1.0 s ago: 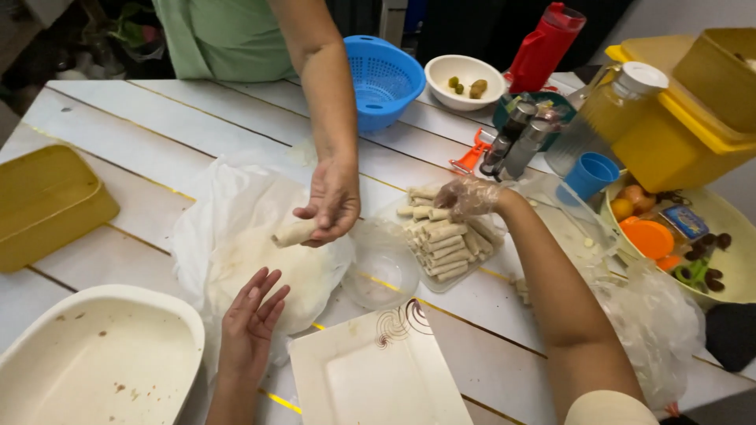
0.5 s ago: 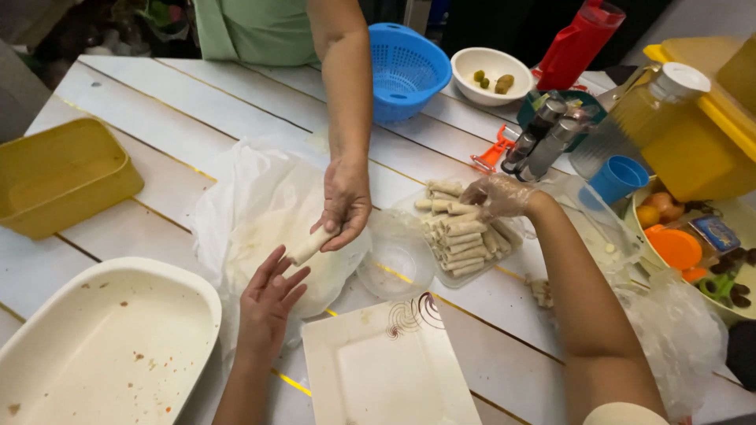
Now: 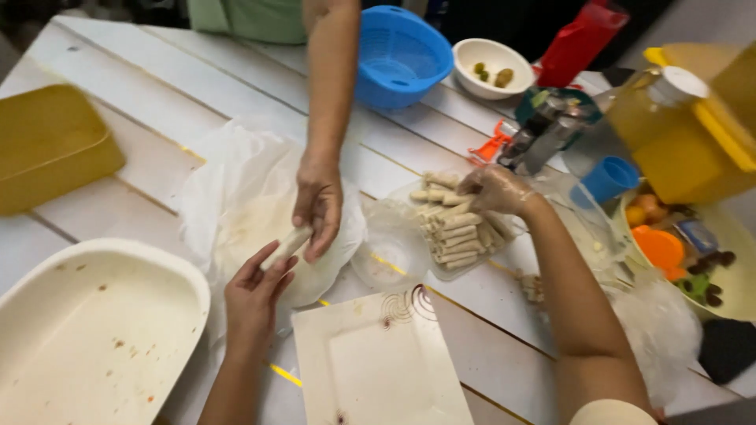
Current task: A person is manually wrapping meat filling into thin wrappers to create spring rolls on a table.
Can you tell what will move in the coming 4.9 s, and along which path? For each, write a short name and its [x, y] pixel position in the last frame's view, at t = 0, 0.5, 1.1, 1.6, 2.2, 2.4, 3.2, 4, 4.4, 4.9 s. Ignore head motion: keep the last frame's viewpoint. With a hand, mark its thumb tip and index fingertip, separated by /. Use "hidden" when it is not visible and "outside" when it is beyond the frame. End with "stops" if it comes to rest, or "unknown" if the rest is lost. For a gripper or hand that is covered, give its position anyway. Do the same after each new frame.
uncooked spring roll: [442, 181] [467, 176] [451, 181] [459, 170] [463, 174] [451, 182] stops
uncooked spring roll: hidden hidden hidden hidden hidden hidden [459, 220] [460, 215] [473, 190] [451, 200]
left hand: [281, 263]/[273, 243] [268, 259]/[267, 241] stops
right hand: [472, 208]/[460, 190] [483, 186]/[466, 171] [456, 193]/[449, 182] [456, 183]/[455, 169] [468, 160]/[466, 165] [458, 187]/[455, 178] [473, 232]/[454, 208] [473, 220]/[451, 203] [481, 198]/[474, 174] [466, 196]/[459, 184]

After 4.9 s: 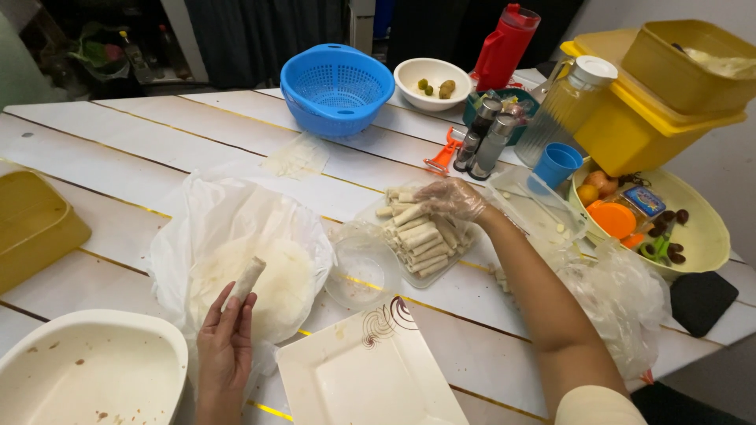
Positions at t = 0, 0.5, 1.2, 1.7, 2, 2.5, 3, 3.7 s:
uncooked spring roll: [247, 281] [249, 280] [331, 311] [412, 225] [418, 220] stops
left hand: [235, 302]/[231, 284] [237, 302]/[233, 284] [325, 325]/[329, 302] [283, 309]/[302, 287] [279, 304]/[301, 285] [276, 301]/[299, 284] stops
right hand: [423, 207]/[416, 197] [426, 211]/[421, 206] [347, 316]/[339, 307] [428, 221]/[422, 212] [433, 211]/[427, 204] [451, 197]/[438, 189] [447, 224]/[446, 214] [469, 227]/[460, 219]

